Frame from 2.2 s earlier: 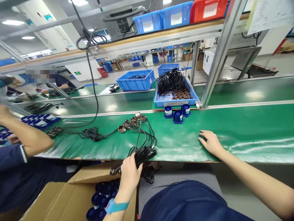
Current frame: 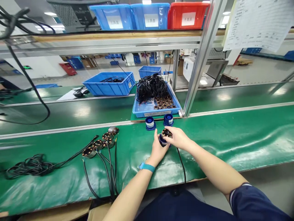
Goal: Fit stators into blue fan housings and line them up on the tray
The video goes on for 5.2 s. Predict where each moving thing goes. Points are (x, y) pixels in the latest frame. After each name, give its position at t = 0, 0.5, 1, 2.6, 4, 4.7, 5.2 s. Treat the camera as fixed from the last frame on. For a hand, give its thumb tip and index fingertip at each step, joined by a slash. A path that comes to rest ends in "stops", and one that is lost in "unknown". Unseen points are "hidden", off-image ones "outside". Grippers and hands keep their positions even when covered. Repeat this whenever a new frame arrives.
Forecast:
blue fan housing: (164, 141) (159, 145) (168, 139) (219, 130) stops
copper-wound stator with cable: (167, 133) (161, 142) (169, 136) (221, 126) stops
copper-wound stator with cable: (113, 131) (113, 131) (113, 131) (113, 131) (108, 142) (137, 152) (165, 136)
left hand: (168, 144)/(157, 129) (161, 150)/(152, 137) outside (117, 185)/(112, 179) (128, 177)/(131, 179) (175, 212)/(176, 201) (151, 128)/(149, 122)
right hand: (165, 138)/(164, 129) (155, 151)/(159, 142) (167, 143)/(170, 135) (227, 176)/(230, 185) (201, 160)/(204, 152) (142, 152)/(144, 152) (161, 140)/(161, 139)

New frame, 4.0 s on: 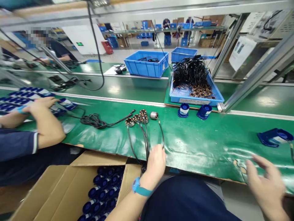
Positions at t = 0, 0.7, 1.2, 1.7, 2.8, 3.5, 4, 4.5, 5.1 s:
blue fan housing: (184, 110) (184, 110) (187, 110) (192, 131) (198, 138) (207, 134) (214, 139) (255, 138) (293, 146)
copper-wound stator with cable: (154, 115) (175, 131) (202, 125) (203, 125) (200, 134) (208, 132) (216, 136) (259, 134) (268, 139)
left hand: (163, 149)/(164, 152) (212, 196)/(213, 188) (185, 114)/(185, 108) (196, 134)/(184, 121) (192, 157)/(191, 157) (220, 194)/(223, 205) outside/(254, 220) (197, 173)/(198, 164) (151, 158)/(151, 158)
right hand: (247, 163)/(250, 156) (175, 134)/(177, 134) (193, 128)/(194, 128) (195, 129)/(195, 120) (203, 139)/(203, 129) (195, 134)/(201, 126) (205, 140)/(210, 132) (257, 129)/(254, 130) (143, 114)/(143, 115)

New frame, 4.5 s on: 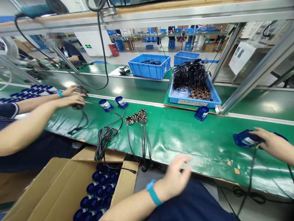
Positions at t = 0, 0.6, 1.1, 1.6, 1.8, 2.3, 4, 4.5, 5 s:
blue fan housing: (246, 139) (272, 144) (272, 144) (272, 144) (272, 144) (272, 144) hidden hidden hidden
blue fan housing: (202, 113) (202, 113) (202, 113) (202, 113) (202, 113) (202, 113) (200, 129) hidden hidden
copper-wound stator with cable: (250, 135) (258, 140) (258, 140) (258, 140) (258, 140) hidden hidden hidden hidden
copper-wound stator with cable: hidden (140, 120) (143, 125) (177, 107) (208, 102) (209, 108) (202, 127) hidden hidden
left hand: (188, 169)/(190, 162) (146, 155)/(146, 156) unknown
right hand: (250, 131)/(248, 132) (141, 113)/(141, 115) (142, 122)/(143, 119) (172, 109)/(174, 104) (201, 106)/(203, 99) (204, 109)/(204, 106) (197, 127)/(203, 125) unknown

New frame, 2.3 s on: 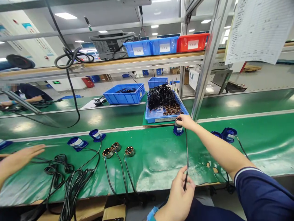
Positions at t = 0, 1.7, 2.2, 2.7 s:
blue fan housing: (178, 129) (178, 140) hidden hidden
copper-wound stator with cable: (179, 120) (179, 138) hidden hidden
right hand: (177, 121)/(177, 119) (175, 140)/(180, 136) unknown

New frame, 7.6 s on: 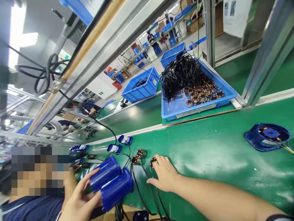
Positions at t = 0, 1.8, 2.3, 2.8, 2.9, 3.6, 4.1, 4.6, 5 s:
blue fan housing: hidden (179, 147) (188, 150) (187, 153) (187, 155) (190, 151) (188, 152) (186, 154) (190, 155)
blue fan housing: (105, 174) (147, 139) stops
blue fan housing: (117, 189) (159, 140) stops
copper-wound stator with cable: (153, 162) outside (184, 160) (189, 155) (190, 157) (190, 154) (189, 155) (187, 156) (191, 154)
left hand: (112, 179)/(104, 163) (184, 150)/(175, 138) (191, 154)/(181, 142) (193, 155)/(182, 146) (193, 155)/(182, 146) (194, 158)/(185, 146) (187, 156)/(182, 145) (186, 155)/(182, 145) (196, 158)/(189, 148)
right hand: (148, 180)/(153, 165) outside (185, 164)/(184, 155) (189, 162)/(185, 147) (188, 162)/(186, 146) (188, 165)/(189, 145) (188, 162)/(187, 144) (190, 163)/(183, 150) (192, 162)/(189, 151)

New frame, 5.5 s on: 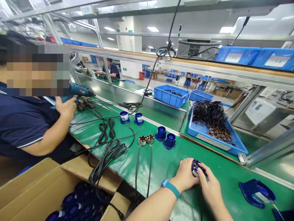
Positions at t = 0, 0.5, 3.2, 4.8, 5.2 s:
blue fan housing: (196, 168) (196, 168) (206, 164) hidden (245, 188)
copper-wound stator with cable: (197, 166) (197, 166) (210, 163) hidden (244, 185)
right hand: (198, 170)/(197, 165) (198, 170)/(196, 165) (204, 165)/(208, 159) unknown

